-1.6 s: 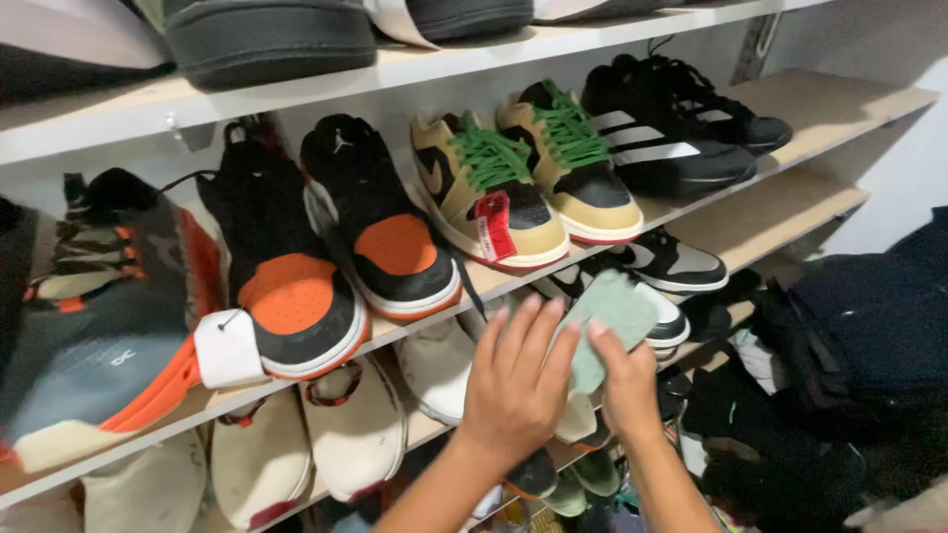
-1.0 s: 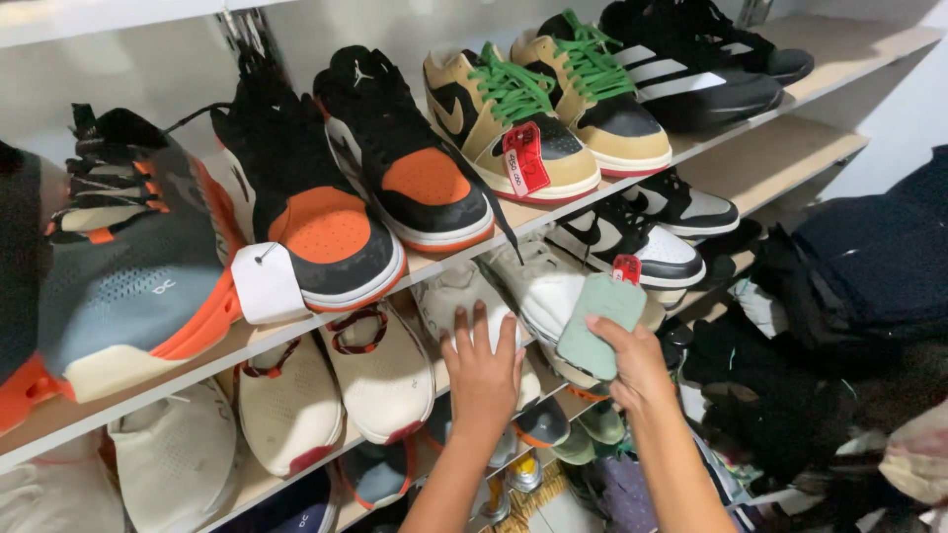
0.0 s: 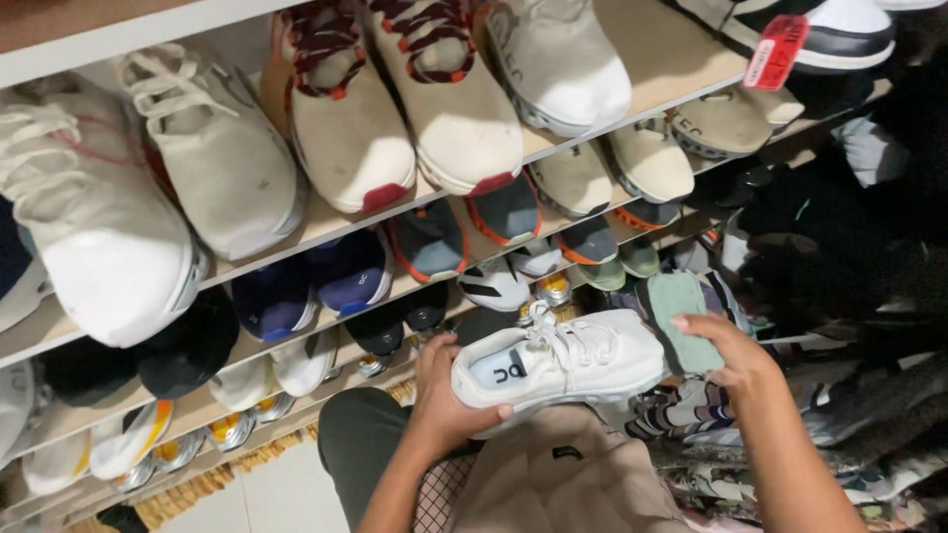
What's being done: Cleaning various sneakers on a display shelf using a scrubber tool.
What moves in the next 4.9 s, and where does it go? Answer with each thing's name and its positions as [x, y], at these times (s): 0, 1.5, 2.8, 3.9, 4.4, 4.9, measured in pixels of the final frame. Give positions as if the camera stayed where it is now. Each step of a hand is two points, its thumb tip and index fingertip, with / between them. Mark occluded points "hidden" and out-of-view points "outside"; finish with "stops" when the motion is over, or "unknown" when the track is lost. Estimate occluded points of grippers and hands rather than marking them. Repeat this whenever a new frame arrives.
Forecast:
white sneaker: [560, 363] [527, 346] [533, 325] [515, 353] [529, 357] [512, 350]
green scrubber sponge: [680, 323] [577, 300] [524, 361] [550, 328] [598, 279] [603, 291]
left hand: [504, 414]/[463, 349] [501, 381]/[494, 373] [498, 387]/[491, 371] [501, 387]/[493, 370] [505, 390]/[494, 377] [493, 392]/[462, 366]
right hand: [683, 323]/[669, 320] [586, 331]/[564, 306] [542, 385]/[511, 369] [570, 351]/[538, 335] [603, 309]/[588, 277] [605, 309]/[609, 279]

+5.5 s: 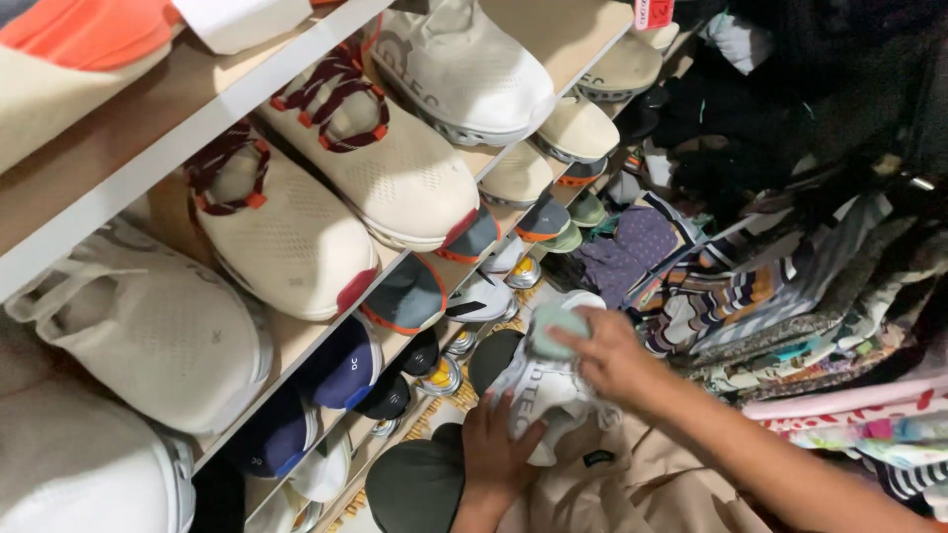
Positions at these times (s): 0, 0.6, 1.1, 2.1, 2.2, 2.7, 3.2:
white sneaker: [545, 388] [561, 376] [572, 357] [570, 365] [577, 353] [563, 356] [550, 342]
green scrubber sponge: [557, 332] [590, 288] [608, 260] [589, 296] [605, 266] [615, 282] [582, 466]
left hand: [534, 437]/[539, 414] [543, 436]/[551, 422] [557, 445]/[565, 415] [558, 425]/[567, 408] [560, 425]/[574, 404] [565, 442]/[555, 410] [521, 448]/[508, 403]
right hand: [568, 351]/[557, 323] [602, 313]/[582, 287] [621, 281]/[601, 261] [603, 331]/[580, 310] [617, 293]/[599, 262] [626, 293]/[623, 270] [598, 455]/[575, 460]

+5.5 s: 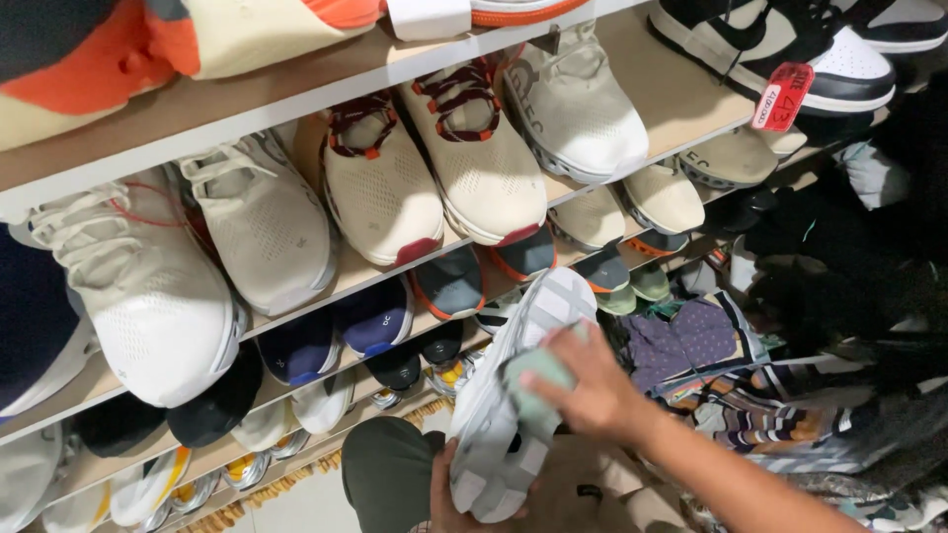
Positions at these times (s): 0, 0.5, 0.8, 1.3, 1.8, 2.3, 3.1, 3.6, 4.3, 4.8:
white sneaker: hidden [503, 383] [523, 363] [521, 395] [522, 405] [528, 409] [533, 406] [536, 399] [533, 403] [542, 398]
green scrubber sponge: [536, 381] [536, 388] [511, 421] [557, 358] [545, 375] [533, 363] [557, 357] [598, 347] [563, 330] [591, 332]
right hand: [558, 387]/[520, 379] [546, 399]/[549, 366] [524, 434]/[530, 388] [573, 385]/[556, 359] [567, 395]/[549, 364] [555, 390]/[532, 365] [557, 392]/[540, 371] [601, 375]/[602, 343] [576, 356]/[562, 324] [603, 353]/[597, 324]

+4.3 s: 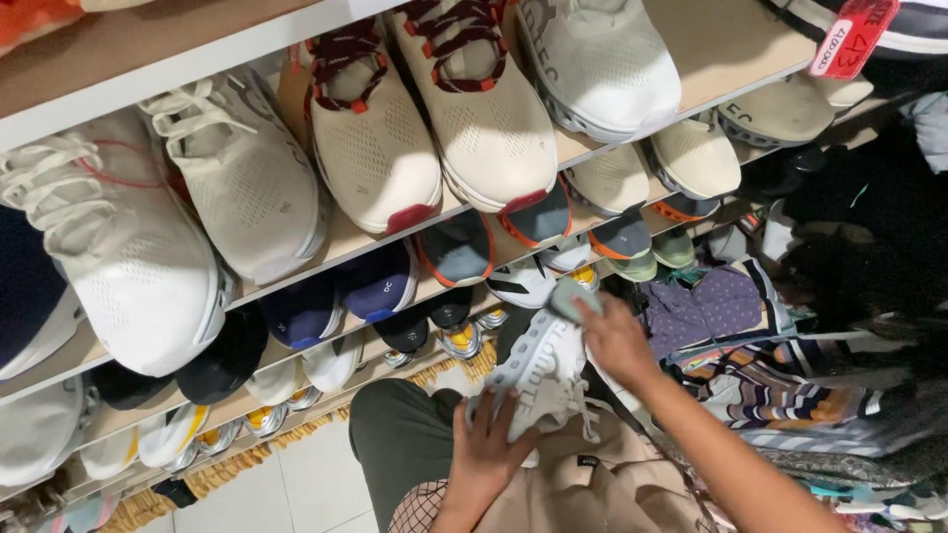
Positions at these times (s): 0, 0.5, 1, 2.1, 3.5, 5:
white sneaker: [539, 378] [548, 373] [538, 365] [528, 373] [529, 385] [561, 396]
green scrubber sponge: [575, 302] [605, 305] [650, 310] [578, 351] [619, 297] [591, 307]
left hand: [520, 442]/[530, 429] [525, 445]/[547, 425] [482, 412]/[477, 389] [452, 420]/[498, 410] [500, 436]/[473, 411] [530, 470]/[543, 450]
right hand: [588, 330]/[574, 296] [617, 327]/[613, 297] [655, 342]/[665, 301] [592, 366]/[566, 350] [634, 333]/[617, 293] [606, 331]/[596, 303]

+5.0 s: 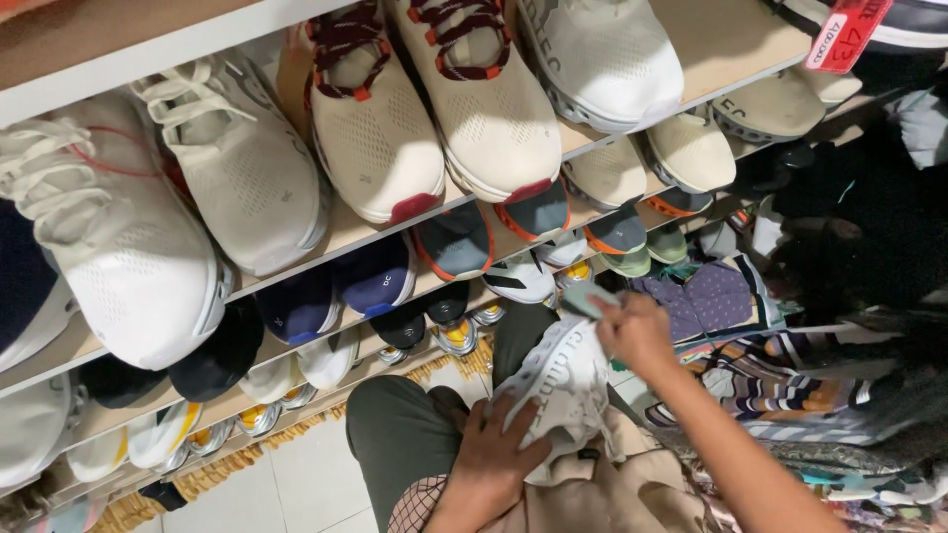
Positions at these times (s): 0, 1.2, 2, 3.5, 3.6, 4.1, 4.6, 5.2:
white sneaker: [560, 388] [515, 372] [519, 372] [522, 374] [528, 350] [524, 395] [546, 386] [579, 394]
green scrubber sponge: [588, 301] [623, 322] [565, 356] [595, 304] [516, 405] [537, 363] [612, 319] [616, 310]
left hand: [530, 462]/[543, 442] [511, 434]/[478, 400] [452, 417]/[496, 401] [476, 415]/[499, 397] [488, 417]/[480, 397] [505, 433]/[476, 400] [519, 454]/[490, 404] [545, 465]/[557, 450]
right hand: [602, 323]/[592, 296] [628, 349]/[637, 313] [574, 373]/[558, 346] [605, 341]/[601, 299] [557, 403]/[527, 373] [555, 399]/[529, 374] [620, 344]/[619, 310] [632, 331]/[624, 305]

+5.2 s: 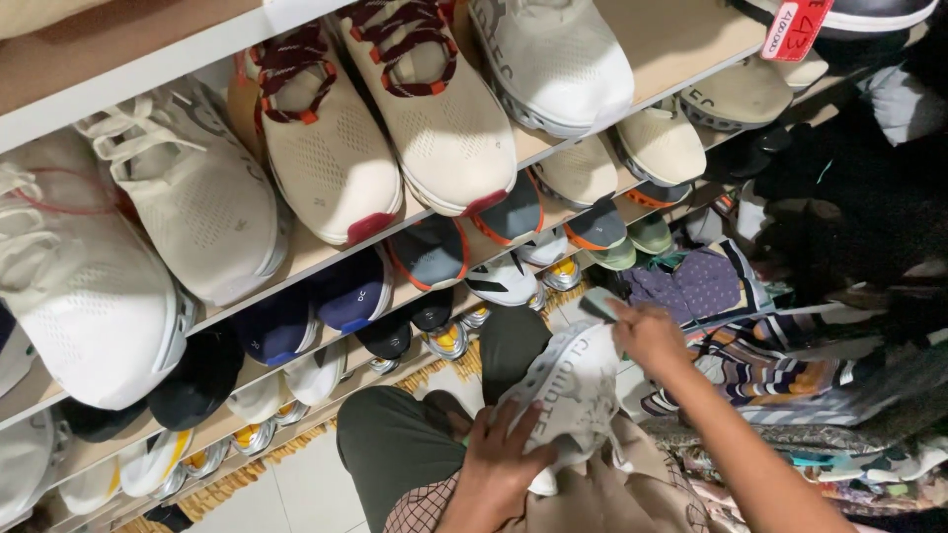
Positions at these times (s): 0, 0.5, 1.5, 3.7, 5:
white sneaker: [566, 392] [558, 393] [515, 361] [779, 114] [682, 30]
green scrubber sponge: [601, 305] [610, 311] [551, 370] outside [789, 58]
left hand: [536, 466]/[547, 451] [521, 465]/[530, 447] [448, 434]/[488, 420] unknown
right hand: [618, 325]/[610, 299] [626, 336]/[620, 302] [584, 378]/[569, 333] [912, 202]/[876, 176] [747, 51]/[775, 61]

